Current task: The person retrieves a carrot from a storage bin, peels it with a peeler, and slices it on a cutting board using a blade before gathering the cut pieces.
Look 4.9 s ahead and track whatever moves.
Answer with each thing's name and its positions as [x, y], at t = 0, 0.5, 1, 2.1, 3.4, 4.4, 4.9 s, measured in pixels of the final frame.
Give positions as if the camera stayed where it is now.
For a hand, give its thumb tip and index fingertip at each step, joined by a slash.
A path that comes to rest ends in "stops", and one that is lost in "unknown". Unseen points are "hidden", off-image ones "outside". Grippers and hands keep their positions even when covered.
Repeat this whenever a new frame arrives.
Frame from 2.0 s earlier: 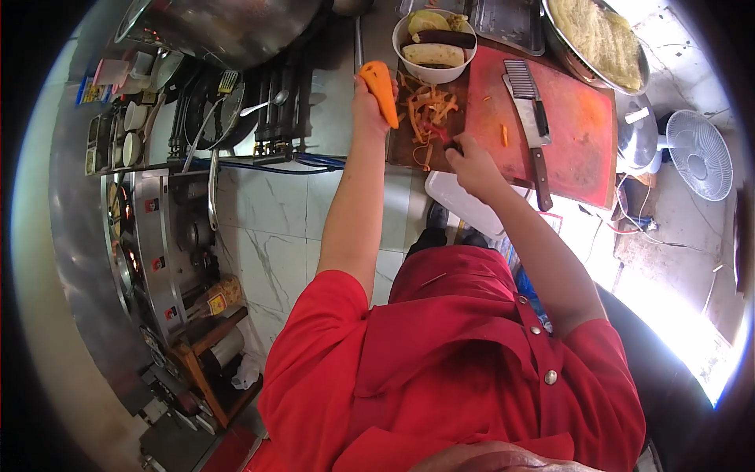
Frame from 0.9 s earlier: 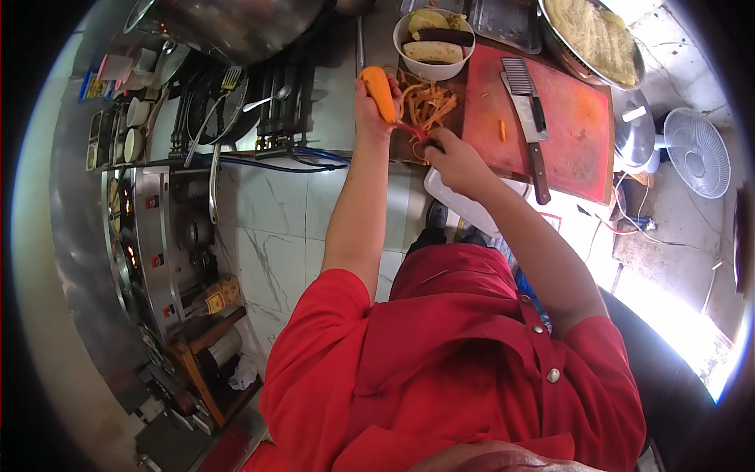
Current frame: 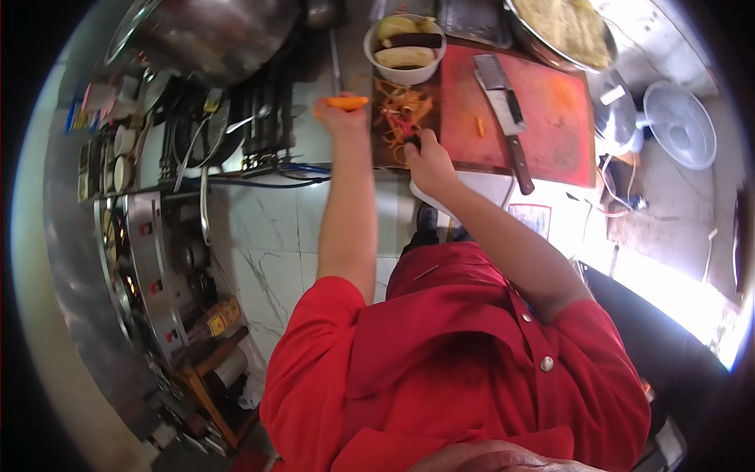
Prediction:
orange carrot: [344, 103] [361, 130] [445, 141] [479, 94] [477, 128] [484, 138] [491, 140]
crinkle cutter with black handle: [493, 73] [493, 73] [496, 72] [510, 142] [500, 137] [494, 110] [498, 100]
cleaver with wooden handle: [504, 114] [504, 114] [504, 114] [521, 100] [538, 100] stops
left hand: [316, 98]/[327, 96] [339, 129]/[339, 124] [433, 143]/[426, 139] [484, 103]/[485, 102] [488, 156]/[473, 118] [490, 163]/[487, 134] [496, 164]/[489, 118]
right hand: [409, 143]/[418, 135] [505, 130]/[515, 120] [515, 97]/[521, 88] [538, 153]/[535, 128] [512, 159]/[521, 153] [495, 144]/[501, 134] [501, 133]/[507, 124]

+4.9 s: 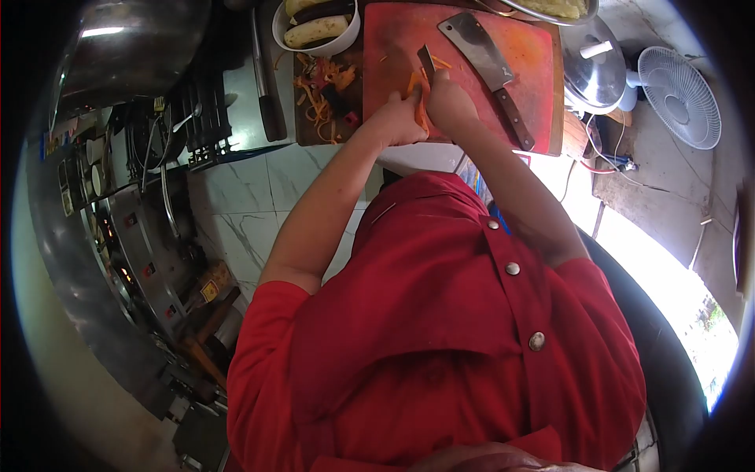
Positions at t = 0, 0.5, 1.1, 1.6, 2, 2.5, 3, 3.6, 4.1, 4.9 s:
crinkle cutter with black handle: [426, 63] [418, 72] [418, 69] [418, 74] [420, 76] [407, 82] [412, 82] [410, 82] [413, 84] [411, 90]
left hand: [423, 136]/[418, 82] [423, 139]/[418, 88] [423, 135]/[419, 94] [422, 136]/[418, 102] [422, 134]/[418, 102] [409, 125]/[408, 99] [412, 122]/[409, 105] stops
right hand: [431, 100]/[440, 88] [429, 110]/[436, 96] [428, 102]/[436, 93] [432, 117]/[439, 99] [432, 114]/[438, 97] [423, 119]/[427, 103] [431, 118]/[435, 104] [425, 122]/[434, 102] [437, 123]/[439, 107] [435, 124]/[437, 111]

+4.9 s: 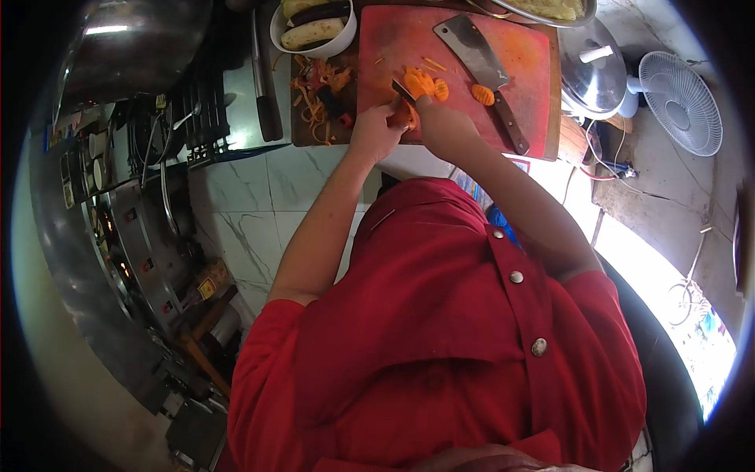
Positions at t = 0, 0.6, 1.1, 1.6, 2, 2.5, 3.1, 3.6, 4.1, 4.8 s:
orange carrot: [401, 116] [394, 60] [431, 39] stops
crinkle cutter with black handle: [403, 92] [486, 86] [514, 149] [505, 129] [473, 121] [411, 94] [413, 91] [401, 84] stops
cut carrot pieces: [425, 85] [425, 85] [414, 75] [423, 80] [416, 81] [398, 98] [399, 91] [399, 95] [397, 92] [393, 91]
left hand: [405, 125]/[403, 110] [409, 69]/[398, 46] [464, 72]/[457, 59] [485, 104]/[496, 94] [419, 78]/[412, 68] [390, 94]/[382, 84] [394, 89]/[393, 81] [393, 94]/[394, 88] [393, 93]/[391, 85] [389, 91]/[388, 85]
right hand: [427, 126]/[429, 113] [481, 108]/[488, 103] [514, 166]/[515, 165] [508, 148]/[512, 148] [479, 145]/[484, 143] [421, 124]/[427, 116] [425, 121]/[428, 113] [418, 115]/[421, 107] [415, 111]/[418, 104] [415, 109]/[418, 101]

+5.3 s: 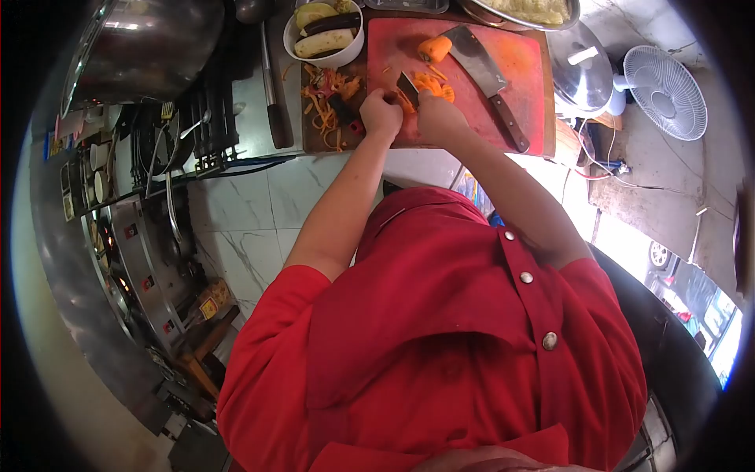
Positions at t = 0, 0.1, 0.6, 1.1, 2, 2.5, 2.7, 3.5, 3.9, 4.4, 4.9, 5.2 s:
crinkle cutter with black handle: [407, 88] [405, 95] [404, 86] [403, 93] [453, 85] [482, 110] [411, 117] [403, 88] [399, 91] [393, 92] [424, 85] [457, 106]
cut carrot pieces: [403, 103] [402, 102] [400, 102] [427, 90] [424, 91] [435, 91] [384, 79] [401, 99] [396, 97] [423, 91] [423, 91] [442, 90]
left hand: [396, 99]/[394, 98] [397, 99]/[394, 98] [395, 101]/[393, 100] [395, 100]/[395, 101] [409, 90]/[404, 83] [427, 82]/[419, 74] [385, 80]/[378, 74] [397, 99]/[396, 97] [396, 99]/[394, 99] [394, 95]/[390, 98] [401, 90]/[396, 87] [433, 90]/[422, 75]
right hand: [425, 114]/[426, 107] [424, 118]/[424, 111] [422, 111]/[422, 106] [417, 119]/[420, 112] [457, 106]/[464, 105] [483, 129]/[490, 128] [432, 136]/[432, 128] [421, 113]/[422, 106] [416, 114]/[418, 109] [410, 114]/[412, 109] [441, 115]/[446, 110] [468, 134]/[474, 127]

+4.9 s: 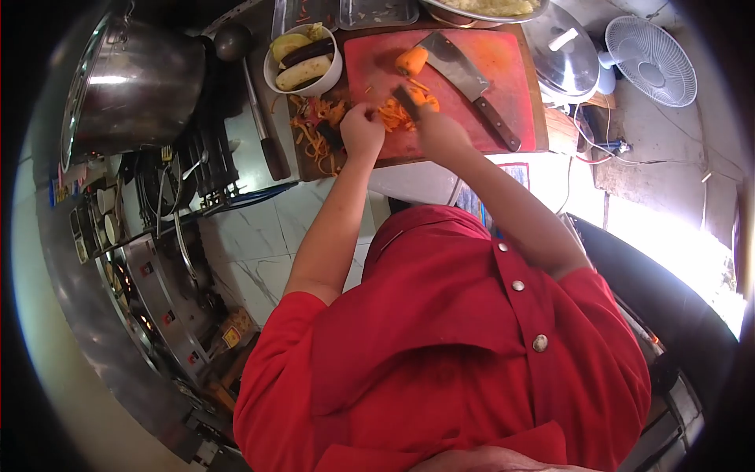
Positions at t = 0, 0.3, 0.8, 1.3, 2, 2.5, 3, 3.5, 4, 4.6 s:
crinkle cutter with black handle: [405, 100] [440, 115] [416, 127] [395, 119] [387, 109] [370, 111] [370, 109] [367, 107] [366, 110] [500, 124]
cut carrot pieces: [399, 111] [421, 104] [376, 90] [377, 123] [376, 118] [409, 107] [409, 107] [409, 107] [409, 107] [428, 105]
left hand: [384, 109]/[379, 106] [415, 103]/[402, 90] [379, 93]/[373, 87] [379, 131]/[368, 109] [373, 115]/[370, 111] [372, 117]/[370, 114] [368, 120]/[368, 115] [368, 118]/[366, 117] [364, 122]/[366, 119] [431, 98]/[426, 92]
right hand: [425, 128]/[430, 122] [456, 142]/[461, 134] [437, 143]/[440, 137] [412, 141]/[414, 134] [403, 135]/[407, 126] [389, 139]/[392, 131] [391, 132]/[392, 124] [386, 130]/[388, 124] [386, 132]/[388, 126] [501, 142]/[508, 143]

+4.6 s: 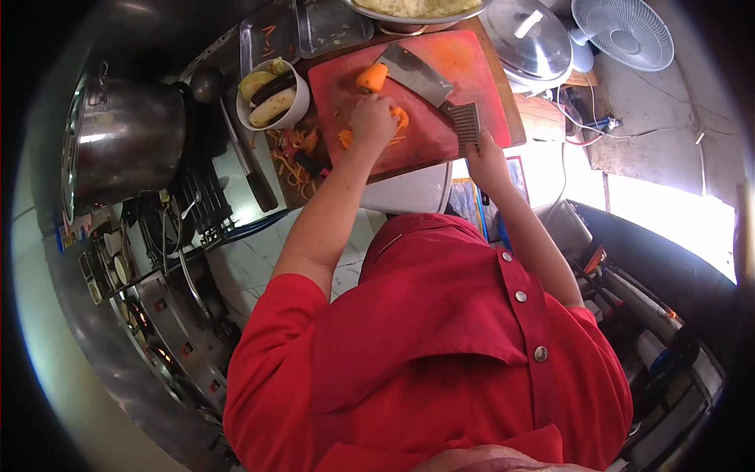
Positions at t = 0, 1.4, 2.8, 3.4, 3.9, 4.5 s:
crinkle cutter with black handle: [466, 125] [350, 157] [360, 133] [348, 131] stops
cut carrot pieces: [394, 119] [360, 117] [383, 118] stops
left hand: [395, 111]/[389, 106] [352, 105]/[352, 98] [349, 135]/[346, 129] [347, 137]/[347, 136] stops
right hand: [470, 143]/[478, 143] [370, 172]/[374, 167] [376, 152]/[380, 145] [366, 153]/[369, 144] [364, 152]/[368, 144] [365, 144]/[368, 136]

